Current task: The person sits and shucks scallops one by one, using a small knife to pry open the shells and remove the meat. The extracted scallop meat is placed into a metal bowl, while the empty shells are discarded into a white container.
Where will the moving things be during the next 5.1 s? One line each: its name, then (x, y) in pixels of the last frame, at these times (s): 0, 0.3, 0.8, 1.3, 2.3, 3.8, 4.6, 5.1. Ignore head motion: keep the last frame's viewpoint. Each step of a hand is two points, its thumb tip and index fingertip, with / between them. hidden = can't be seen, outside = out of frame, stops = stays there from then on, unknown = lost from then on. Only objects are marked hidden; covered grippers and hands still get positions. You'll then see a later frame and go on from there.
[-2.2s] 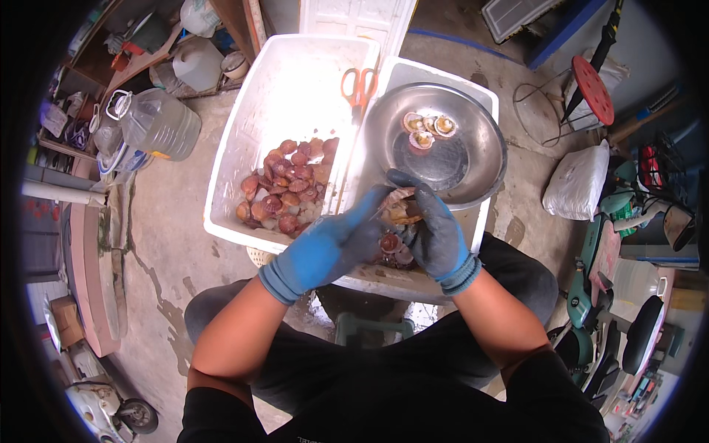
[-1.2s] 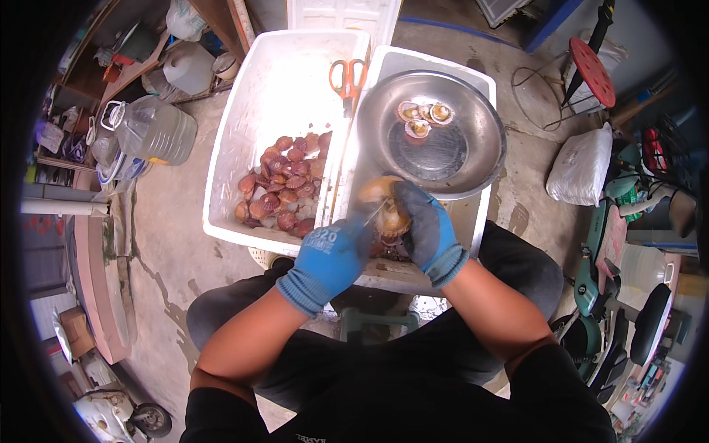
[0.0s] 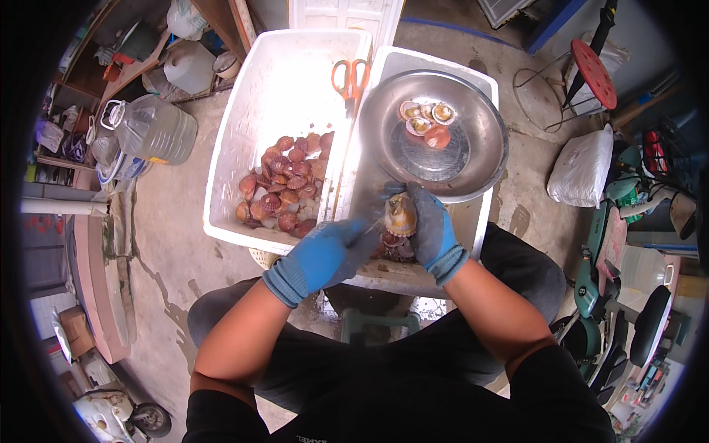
scallop with orange flesh: (400, 216) (396, 225) (398, 234) (424, 164) (428, 143) stops
dark red ribbed scallop: hidden hidden hidden hidden (372, 246) (403, 194) (402, 194) (413, 194)
left hand: (373, 240)/(367, 242) (368, 238)/(365, 231) (359, 227)/(354, 226) (291, 218)/(288, 217) (341, 237)/(355, 214) (368, 237)/(366, 229) (374, 235)/(372, 220) (381, 244)/(387, 217)
right hand: (406, 192)/(391, 190) (401, 196)/(381, 195) (401, 197)/(383, 204) (445, 160)/(443, 140) (381, 201)/(348, 214) (435, 166)/(396, 178) (432, 169)/(390, 173) (446, 176)/(404, 170)

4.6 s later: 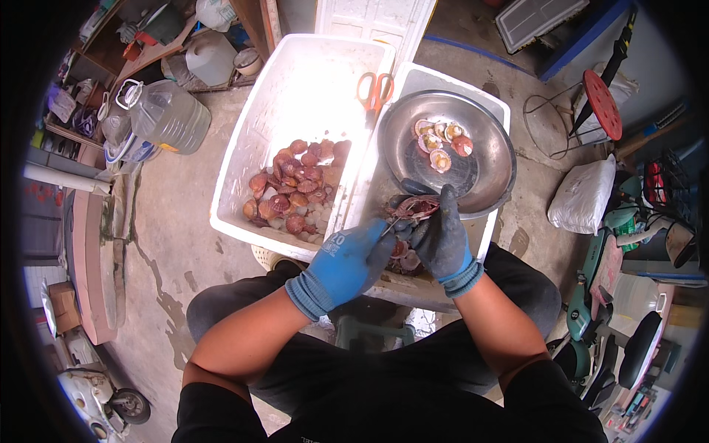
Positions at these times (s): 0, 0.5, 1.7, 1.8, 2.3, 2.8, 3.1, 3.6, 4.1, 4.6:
small shucking knife: (390, 227) (397, 232) hidden hidden (377, 215) (406, 233) (405, 231) (400, 227) hidden hidden
dark red ribbed scallop: (417, 207) (427, 208) (392, 252) (394, 265) (424, 203) (429, 205) (425, 204) (422, 205) (414, 216) (414, 218)
left hand: (388, 243)/(387, 229) (394, 253)/(402, 228) (384, 238)/(391, 225) (383, 246)/(392, 234) (368, 237)/(366, 216) (386, 254)/(395, 235) (383, 254)/(391, 238) (387, 247)/(388, 228) (382, 248)/(391, 227) (374, 248)/(379, 227)
right hand: (448, 186)/(407, 186) (461, 194)/(420, 184) (414, 221)/(371, 236) (417, 231)/(371, 250) (452, 185)/(422, 177) (455, 189)/(430, 180) (445, 190)/(427, 178) (425, 203)/(427, 181) (392, 231)/(408, 189) (396, 227)/(411, 194)

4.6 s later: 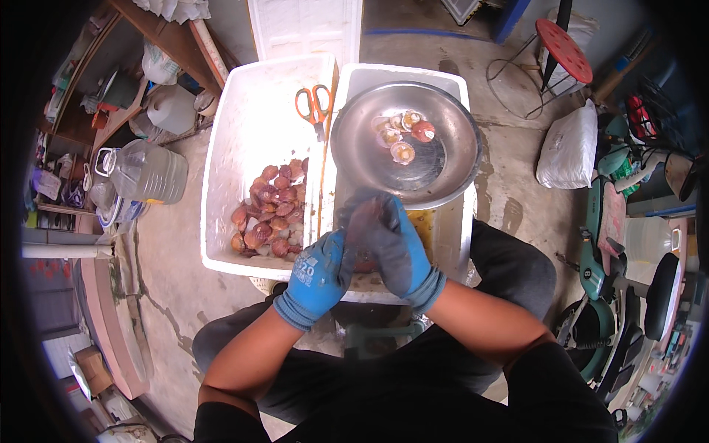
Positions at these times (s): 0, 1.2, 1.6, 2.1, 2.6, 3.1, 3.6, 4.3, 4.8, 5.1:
small shucking knife: hidden hidden hidden (337, 231) (334, 239) hidden hidden (348, 244) (349, 236) (348, 235)
dark red ribbed scallop: (364, 223) (360, 237) (360, 252) (363, 227) (373, 252) (365, 258) (375, 266) (372, 234) (370, 242) (368, 253)
pale scallop half shell with meat: hidden (331, 206) (336, 215) (355, 209) (353, 216) (351, 218) (324, 197) (366, 151) stops
left hand: (343, 258)/(342, 237) (295, 210)/(295, 209) (303, 212)/(303, 205) (335, 246)/(327, 247) (312, 248)/(317, 238) (324, 222)/(321, 210) (297, 200)/(300, 203) (346, 251)/(339, 251) (337, 250)/(333, 245) (327, 244)/(320, 243)
right hand: (347, 235)/(357, 199) (372, 204)/(341, 220) (358, 229)/(341, 225) (362, 219)/(352, 209) (365, 218)/(353, 219) (344, 239)/(336, 229) (361, 247)/(349, 249) (378, 205)/(359, 205) (376, 211)/(360, 214) (369, 217)/(352, 224)

